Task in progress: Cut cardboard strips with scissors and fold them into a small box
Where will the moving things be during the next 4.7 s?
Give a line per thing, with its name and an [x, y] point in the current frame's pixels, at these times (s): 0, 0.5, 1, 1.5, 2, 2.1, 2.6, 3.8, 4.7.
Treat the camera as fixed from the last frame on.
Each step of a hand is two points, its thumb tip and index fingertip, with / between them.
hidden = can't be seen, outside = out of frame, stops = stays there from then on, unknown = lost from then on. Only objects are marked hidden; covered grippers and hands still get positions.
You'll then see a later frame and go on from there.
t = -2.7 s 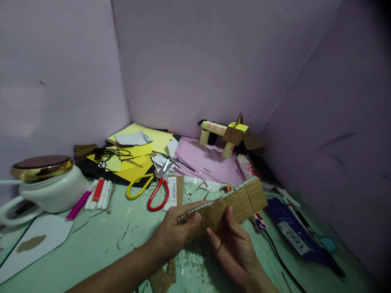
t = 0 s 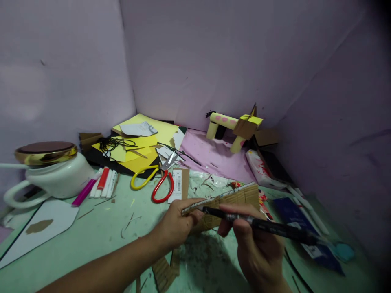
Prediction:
black pen: [260, 224] [239, 219] [257, 217] [271, 218] [273, 216] [273, 216] [277, 212] [276, 209] [283, 210]
left hand: [205, 213]/[216, 206] [209, 215]/[221, 214] [207, 208]/[215, 202] [208, 208]/[214, 200] [209, 209]/[215, 203] [209, 209]/[214, 205] [211, 209]/[213, 204] stops
right hand: [233, 220]/[222, 208] [216, 217]/[209, 209] [232, 212]/[224, 205] [245, 209]/[237, 203] [249, 207]/[241, 201] [252, 206]/[242, 202] [258, 204]/[248, 199] [259, 200]/[246, 200] [264, 200]/[252, 198]

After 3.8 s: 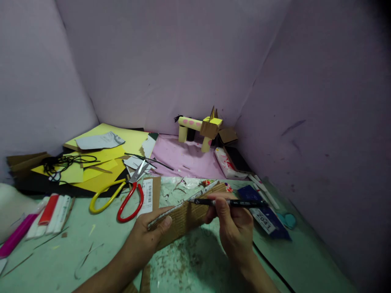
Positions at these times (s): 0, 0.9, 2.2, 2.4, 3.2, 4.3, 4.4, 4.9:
plain brown cardboard strip: [185, 218] [186, 217] [183, 201] [190, 205] [199, 215] [195, 222] [194, 223] [194, 218]
cardboard piece with white label: [183, 204] [184, 203] [175, 188] [182, 189] [192, 200] [187, 206] stops
black pen: [231, 203] [236, 202] [265, 203] [240, 199] [228, 199] [218, 206] [215, 207] [208, 211]
left hand: [175, 216]/[180, 210] [174, 217]/[180, 209] [167, 209]/[170, 200] unknown
right hand: [216, 198]/[208, 199] [221, 197]/[212, 196] [243, 186]/[251, 183] [228, 189]/[220, 181] [222, 193]/[219, 187] [207, 209]/[207, 199] [204, 213]/[201, 203] [198, 219]/[195, 207]

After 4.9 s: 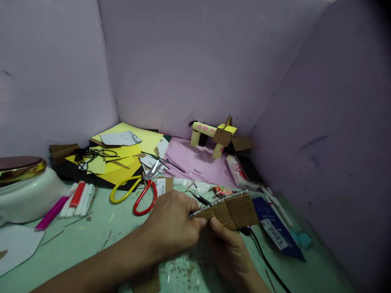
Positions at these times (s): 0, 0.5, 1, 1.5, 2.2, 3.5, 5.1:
plain brown cardboard strip: [208, 220] [196, 227] [194, 236] [194, 236] [195, 232] [198, 230] [206, 236]
cardboard piece with white label: [203, 210] [193, 212] [191, 220] [192, 220] [192, 218] [193, 216] [197, 219]
black pen: [221, 215] [309, 227] [259, 253] [250, 250] [260, 238] [287, 234] [254, 218]
left hand: [200, 219]/[189, 233] [185, 222]/[174, 221] [182, 231]/[178, 234] [183, 230]/[179, 235] [185, 230]/[175, 229] [186, 227]/[174, 226] [201, 234]/[194, 235]
right hand: [211, 221]/[207, 209] [295, 218]/[281, 207] [227, 245]/[223, 232] [219, 243]/[216, 232] [233, 231]/[230, 222] [261, 223]/[257, 214] [227, 216]/[233, 210]

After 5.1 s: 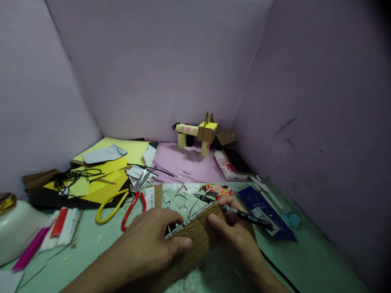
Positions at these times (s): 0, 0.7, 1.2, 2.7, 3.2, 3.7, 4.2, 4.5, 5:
plain brown cardboard strip: [192, 241] [185, 250] [185, 249] [188, 246] [187, 247] [187, 244] [157, 236] [156, 229] [170, 230]
cardboard piece with white label: [182, 225] [180, 228] [182, 228] [182, 228] [182, 229] [181, 226] [158, 202] [154, 196] [148, 229]
black pen: [236, 212] [250, 231] [236, 245] [259, 228] [253, 227] [266, 217] [205, 206] [191, 206] hidden
left hand: [186, 240]/[181, 242] [180, 241]/[169, 249] [177, 245]/[171, 253] [180, 242]/[166, 248] [179, 243]/[167, 251] [180, 239]/[166, 248] [173, 214]/[166, 220] [171, 198]/[170, 205] [167, 193]/[170, 203]
right hand: [210, 216]/[218, 207] [236, 229]/[223, 221] [210, 240]/[204, 236] [231, 219]/[223, 220] [226, 218]/[219, 219] [241, 207]/[235, 207] [205, 215]/[190, 190] [200, 203]/[186, 184] [185, 202]/[192, 211]

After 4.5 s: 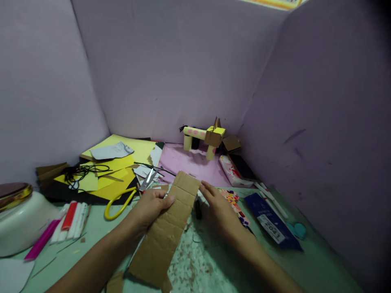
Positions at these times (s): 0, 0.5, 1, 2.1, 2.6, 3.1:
plain brown cardboard strip: [167, 228] [179, 230] [196, 218] [190, 199] stops
cardboard piece with white label: [166, 195] [160, 227] hidden [192, 227] [206, 221] [211, 216]
scissors with red and yellow handles: [139, 190] [139, 190] [139, 190] [139, 190] [141, 191] [130, 181]
right hand: [207, 206]/[194, 185] [195, 203]/[201, 213] [204, 207]/[206, 199] [189, 224]/[185, 211] [204, 212]/[204, 196] [212, 206]/[214, 189]

